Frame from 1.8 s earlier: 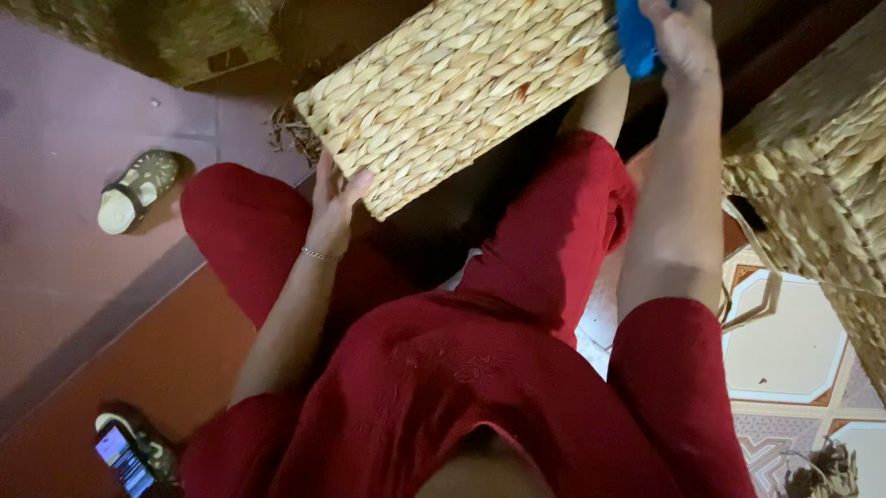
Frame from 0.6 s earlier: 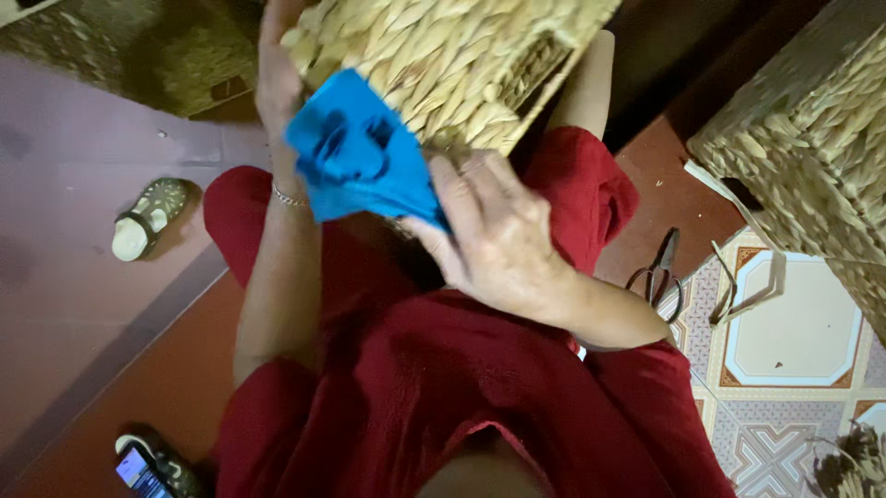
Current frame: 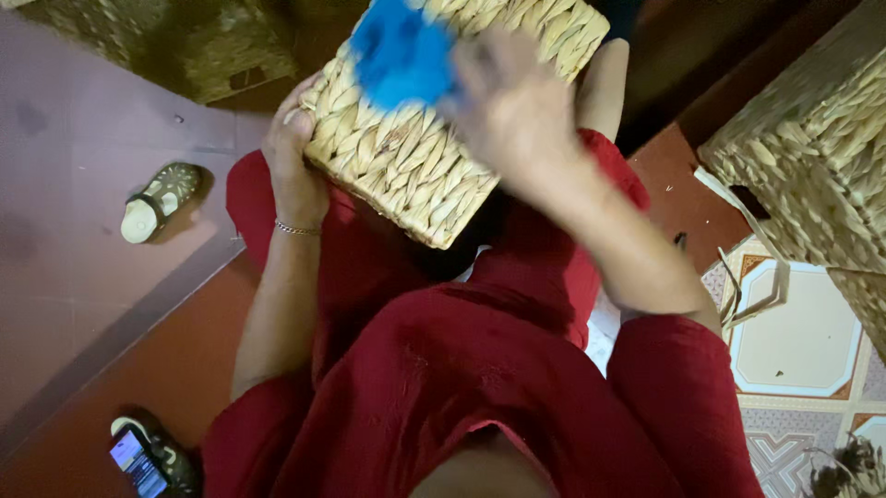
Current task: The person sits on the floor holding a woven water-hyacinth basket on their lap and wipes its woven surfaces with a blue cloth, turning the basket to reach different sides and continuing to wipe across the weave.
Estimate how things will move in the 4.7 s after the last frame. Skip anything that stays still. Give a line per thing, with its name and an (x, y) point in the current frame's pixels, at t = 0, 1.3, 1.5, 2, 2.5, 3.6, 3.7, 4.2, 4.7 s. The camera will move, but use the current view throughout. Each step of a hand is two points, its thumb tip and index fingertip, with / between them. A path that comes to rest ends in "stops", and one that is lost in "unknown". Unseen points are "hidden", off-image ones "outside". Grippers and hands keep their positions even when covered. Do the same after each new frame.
woven water-hyacinth basket: (450, 108) (431, 99) (433, 103) (429, 86) (420, 104) (524, 86) (543, 86) (537, 104) (560, 91)
blue cloth: (401, 58) (303, 204) (352, 63) (323, 147) outside (633, 19) (520, 43) (667, 18) (448, 151)
left hand: (299, 119)/(317, 80) (307, 138)/(301, 104) (277, 129)/(299, 100) (265, 128)/(293, 98) (272, 135)/(295, 102) (402, 27)/(417, 5) (405, 38)/(417, 13) (407, 57)/(440, 43) (399, 74)/(432, 57)
right hand: (454, 103)/(466, 62) (375, 226)/(365, 196) (418, 108)/(420, 77) (401, 168)/(401, 151) (492, 12)/outside (612, 55)/(650, 32) (524, 122)/(553, 93) (660, 31)/outside (485, 219)/(499, 170)

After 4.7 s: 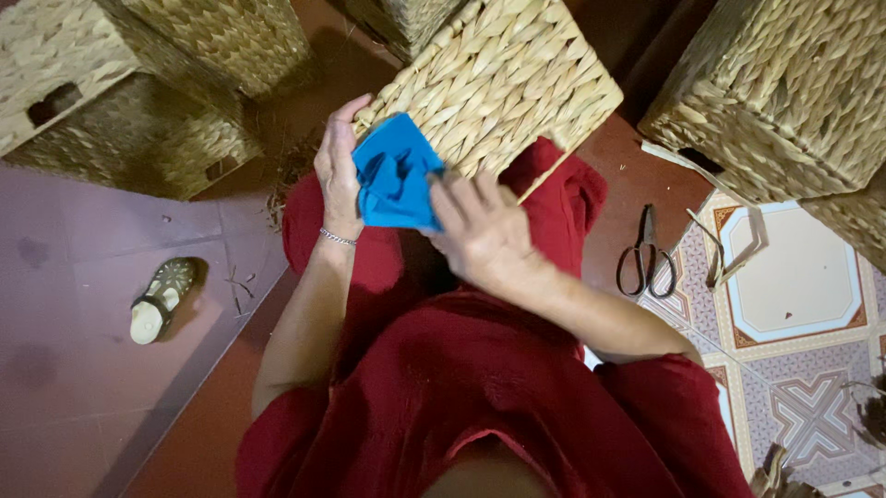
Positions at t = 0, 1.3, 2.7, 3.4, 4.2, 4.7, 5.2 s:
woven water-hyacinth basket: (485, 100) (453, 127) (451, 114) (438, 116) (411, 120) (424, 113) (411, 112)
blue cloth: (397, 174) (540, 45) (395, 176) (415, 142) (556, 77) (370, 197) (441, 139)
left hand: (339, 120)/(367, 100) (328, 116)/(353, 95) (312, 111)/(331, 87) (288, 100)/(316, 77) (277, 93)/(300, 72) (275, 94)/(301, 73) (267, 87)/(295, 68)
right hand: (448, 227)/(446, 179) (534, 73)/(563, 35) (447, 205)/(448, 173) (444, 192)/(456, 155) (559, 79)/(582, 45) (420, 244)/(412, 198) unknown

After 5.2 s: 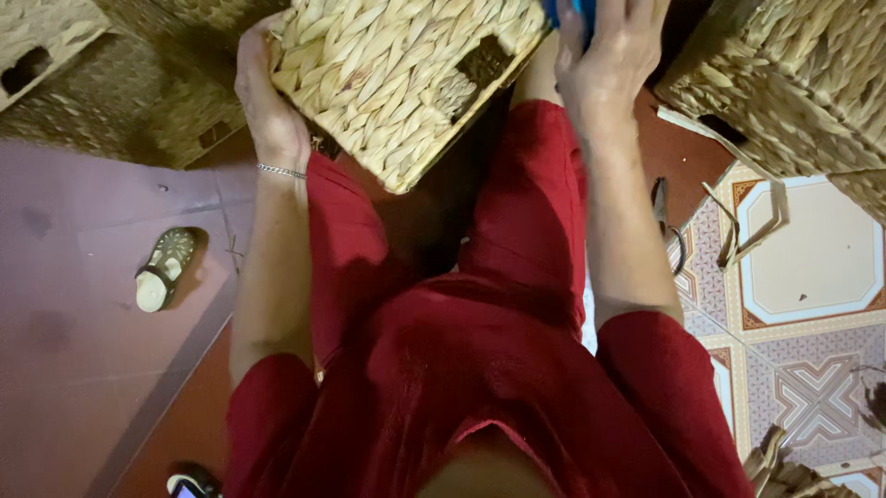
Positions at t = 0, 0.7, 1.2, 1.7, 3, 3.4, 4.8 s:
woven water-hyacinth basket: (408, 69) (402, 72) (383, 82) (320, 122) (373, 89) (396, 133) (422, 122)
blue cloth: (437, 100) (540, 13) (566, 43) (476, 59) (460, 46) (440, 139) hidden
left hand: (249, 41)/(279, 18) (254, 44)/(284, 24) (213, 70)/(237, 51) (150, 152)/(177, 122) (256, 131)/(293, 121) (240, 161)/(277, 149) (297, 157)/(305, 154)

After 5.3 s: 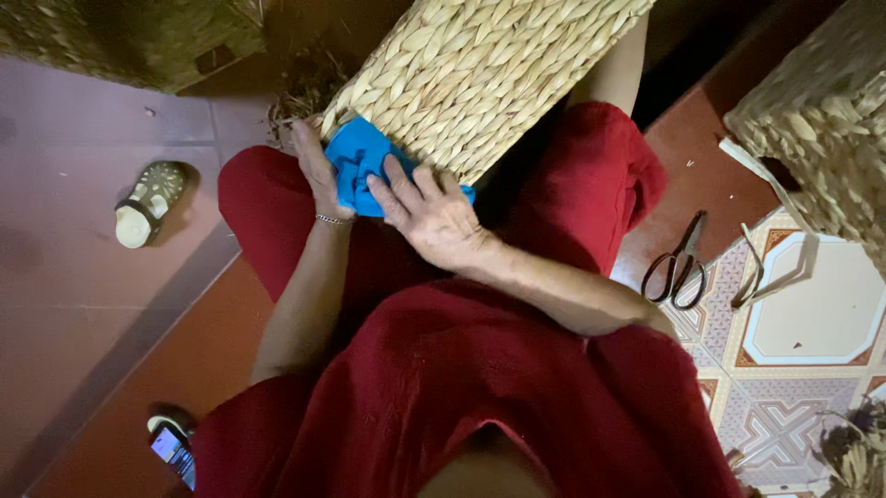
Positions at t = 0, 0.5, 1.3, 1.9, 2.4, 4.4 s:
woven water-hyacinth basket: (471, 80) (453, 89) (458, 70) (474, 68) (462, 80) (431, 115)
blue cloth: (367, 166) outside outside (369, 174) outside (546, 81)
left hand: (329, 142)/(289, 108) (300, 110)/(298, 98) (301, 98)/(310, 90) (303, 107)/(289, 86) (294, 100)/(290, 90) (284, 108)/(287, 89)
right hand: (392, 197)/(378, 168) outside outside (417, 185)/(397, 163) (563, 16)/outside (539, 104)/(567, 67)

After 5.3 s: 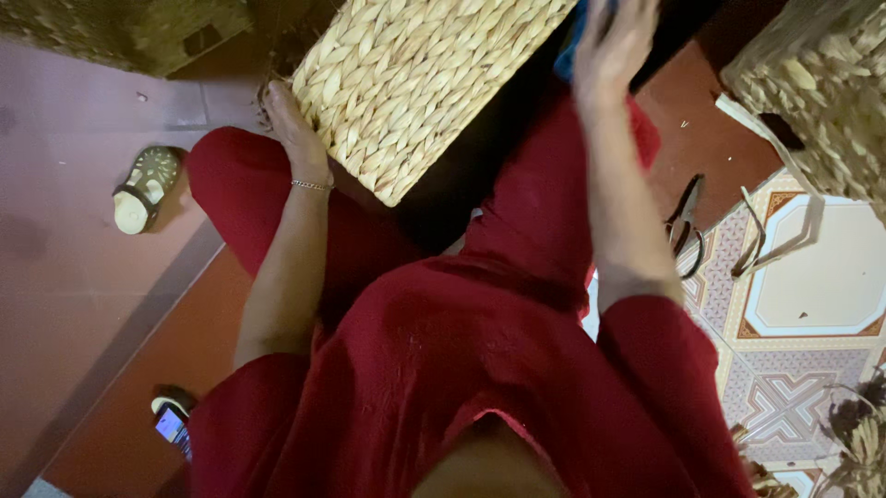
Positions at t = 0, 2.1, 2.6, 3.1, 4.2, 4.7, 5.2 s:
woven water-hyacinth basket: (422, 72) (469, 63) (433, 55) (414, 24) (395, 71) (415, 46) (407, 42)
blue cloth: hidden hidden outside outside outside (311, 83) hidden
left hand: (264, 69)/(268, 58) (306, 99)/(316, 90) (257, 120)/(267, 90) (331, 153)/(304, 110) (292, 98)/(283, 93) (284, 105)/(287, 99) (291, 101)/(288, 96)

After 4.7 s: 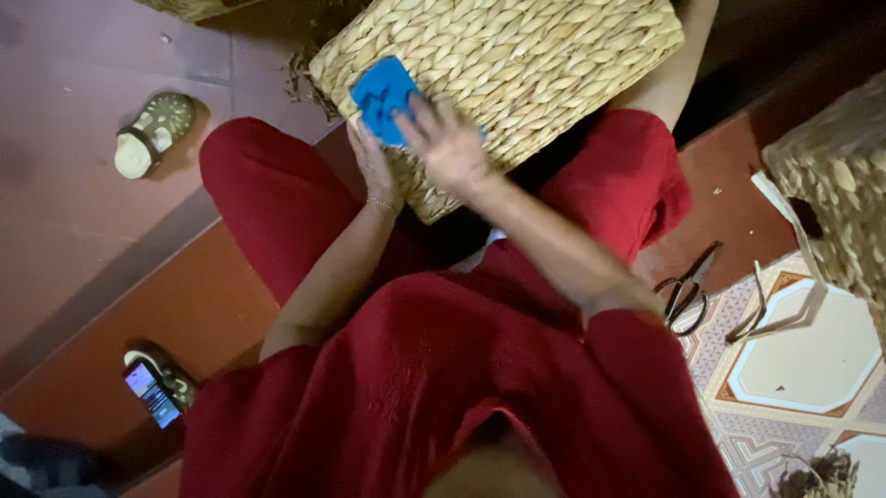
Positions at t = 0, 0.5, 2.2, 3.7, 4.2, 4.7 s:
woven water-hyacinth basket: (491, 76) (484, 70) (452, 111) (473, 107) (506, 83) (501, 91)
blue cloth: (388, 100) hidden (573, 94) hidden (358, 106) (593, 2)
left hand: (352, 110)/(350, 98) (359, 107)/(352, 95) (349, 117)/(363, 106) (351, 123)/(413, 99) (358, 136)/(366, 128) (353, 134)/(388, 106)
right hand: (432, 129)/(398, 104) outside (569, 105)/(598, 70) unknown

